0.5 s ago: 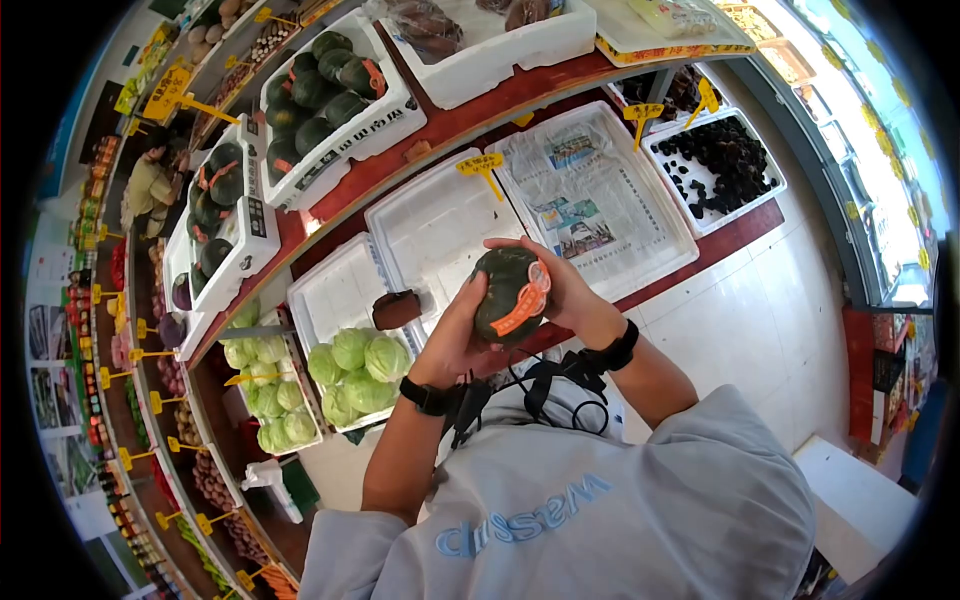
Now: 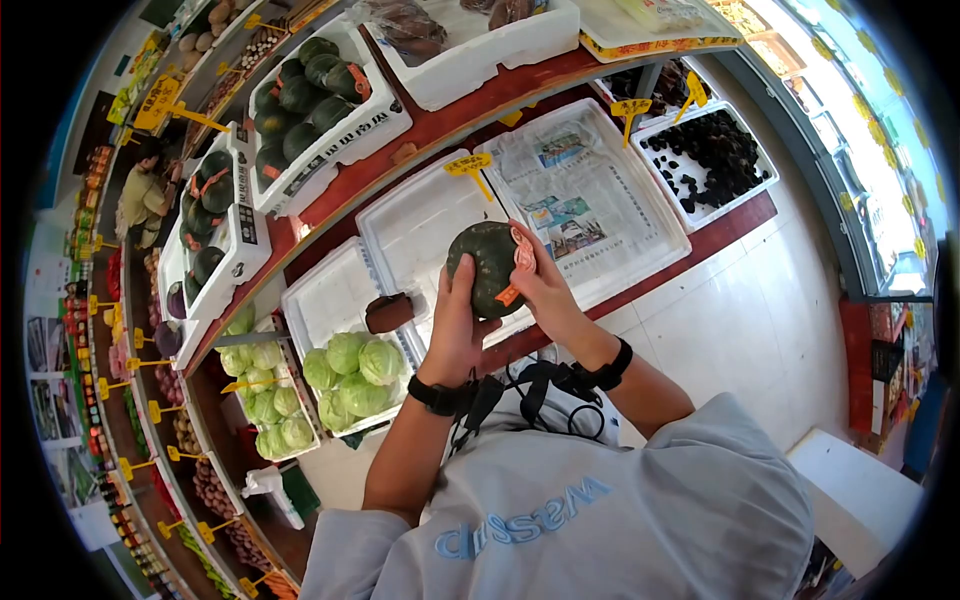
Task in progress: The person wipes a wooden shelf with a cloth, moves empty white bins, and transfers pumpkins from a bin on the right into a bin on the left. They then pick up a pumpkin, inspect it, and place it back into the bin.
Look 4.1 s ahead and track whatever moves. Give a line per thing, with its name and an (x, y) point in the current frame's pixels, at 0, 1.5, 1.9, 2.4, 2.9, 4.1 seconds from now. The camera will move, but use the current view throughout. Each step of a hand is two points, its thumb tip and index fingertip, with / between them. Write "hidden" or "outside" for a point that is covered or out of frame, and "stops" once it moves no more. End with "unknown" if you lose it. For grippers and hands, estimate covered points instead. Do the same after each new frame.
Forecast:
dark green pumpkin with orange label: (487, 268) (578, 258) (570, 271) (579, 274) stops
dark green pumpkin: (207, 264) (207, 264) (207, 264) (207, 264) (207, 264) (304, 243)
left hand: (461, 251)/(478, 251) (330, 323)/(346, 307) (303, 391)/(307, 383) (298, 372)/(305, 364) (282, 406)/(291, 401) (308, 409)/(319, 404)
right hand: (515, 260)/(511, 220) (565, 272)/(590, 235) (564, 285)/(581, 244) (581, 272)/(577, 276) (217, 281)/(213, 270) (327, 219)/(313, 212)

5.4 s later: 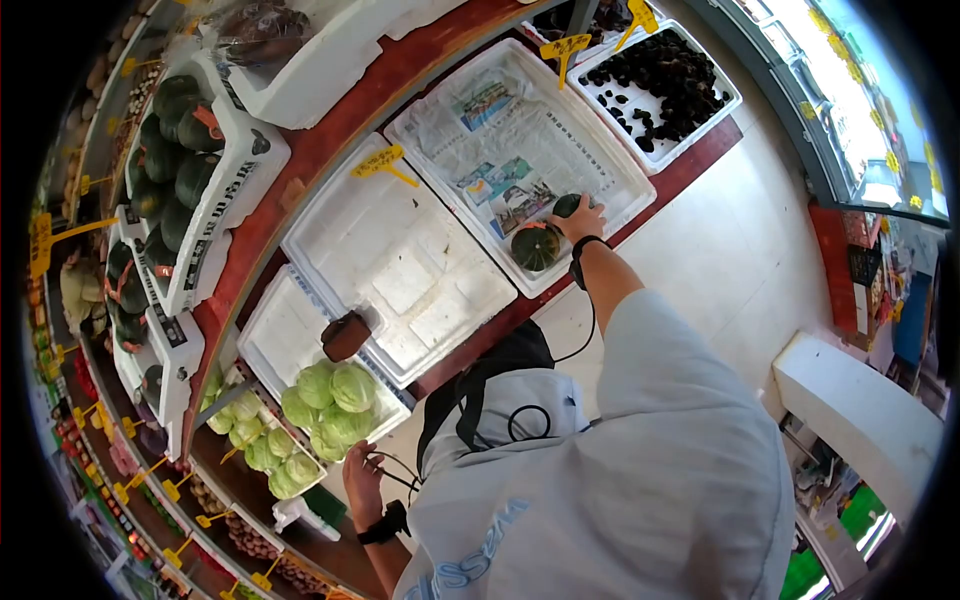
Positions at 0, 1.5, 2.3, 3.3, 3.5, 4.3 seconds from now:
dark green pumpkin: hidden (155, 388) (155, 387) (198, 407) (295, 393) (627, 223)
left hand: (353, 447)/(363, 439) (147, 378)/(149, 371) (153, 384)/(150, 371) (164, 421)/(176, 398) (252, 401)/(277, 380) (362, 338)/(379, 327)
right hand: (554, 213)/(586, 191) (541, 371)/(545, 365) (541, 389)/(545, 383) (349, 352)/(341, 328) (304, 400)/(277, 346) (614, 222)/(638, 207)

